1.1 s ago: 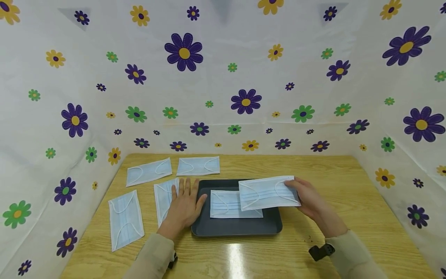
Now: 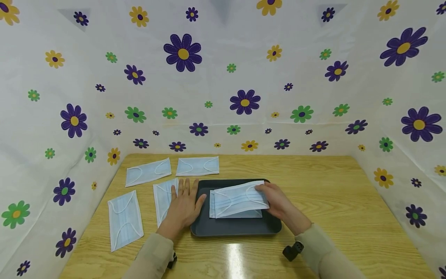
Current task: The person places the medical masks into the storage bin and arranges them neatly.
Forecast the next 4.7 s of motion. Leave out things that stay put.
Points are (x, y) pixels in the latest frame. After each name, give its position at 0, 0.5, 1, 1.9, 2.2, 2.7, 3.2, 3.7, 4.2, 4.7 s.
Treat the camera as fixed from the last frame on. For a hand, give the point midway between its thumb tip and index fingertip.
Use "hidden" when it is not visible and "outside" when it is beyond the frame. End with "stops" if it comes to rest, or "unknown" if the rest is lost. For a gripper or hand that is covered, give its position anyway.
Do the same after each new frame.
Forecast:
right hand: (253, 185) (250, 187) (253, 188) (253, 188) (254, 187) (253, 187) (257, 187) (257, 188) (258, 187) (263, 183)

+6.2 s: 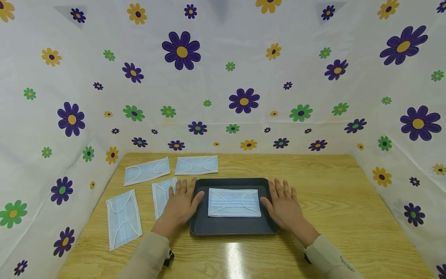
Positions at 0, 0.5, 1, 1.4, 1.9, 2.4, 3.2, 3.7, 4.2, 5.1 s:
left hand: (200, 183) (167, 181) (154, 197) (157, 202) (157, 205) (159, 203) (167, 196) (168, 196) (163, 190) (182, 183)

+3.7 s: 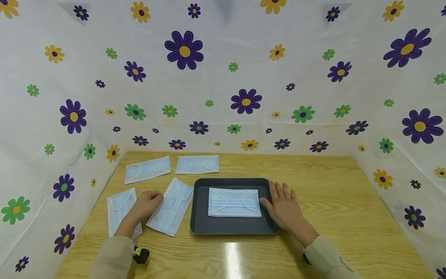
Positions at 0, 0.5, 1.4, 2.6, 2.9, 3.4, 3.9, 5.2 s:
light blue medical mask: (171, 206) (167, 200) (175, 196) (227, 199) (230, 200) (232, 202) stops
left hand: (169, 195) (163, 189) (183, 182) (230, 186) (234, 186) stops

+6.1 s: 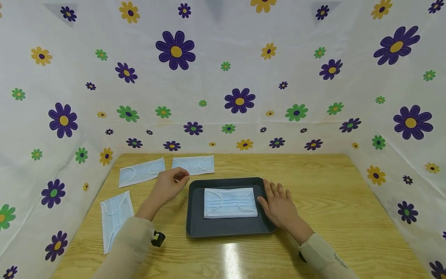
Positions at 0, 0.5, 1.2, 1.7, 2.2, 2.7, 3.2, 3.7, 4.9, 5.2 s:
light blue medical mask: (118, 221) (118, 221) (118, 221) (119, 221) (121, 221) (130, 219) (133, 215) (138, 207) (145, 202) (153, 198)
left hand: (192, 176) (164, 181) (135, 187) (130, 193) (130, 194) (129, 197) (127, 194) (125, 187) (133, 188) (141, 186)

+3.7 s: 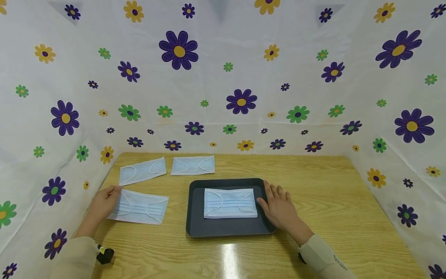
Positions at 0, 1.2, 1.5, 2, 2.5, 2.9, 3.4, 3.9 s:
light blue medical mask: (138, 206) (145, 201) (153, 197) (165, 193) (184, 191) (199, 193) (217, 197) (226, 199)
left hand: (125, 186) (133, 187) (141, 185) (152, 180) (170, 178) (185, 179) (202, 183) (208, 186)

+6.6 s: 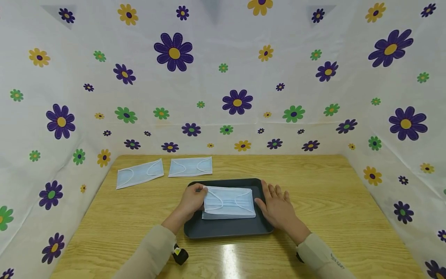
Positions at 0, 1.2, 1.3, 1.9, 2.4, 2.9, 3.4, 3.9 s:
left hand: (210, 188) (206, 187) (206, 186) (204, 186) (191, 177) (176, 178) (173, 175) (173, 173)

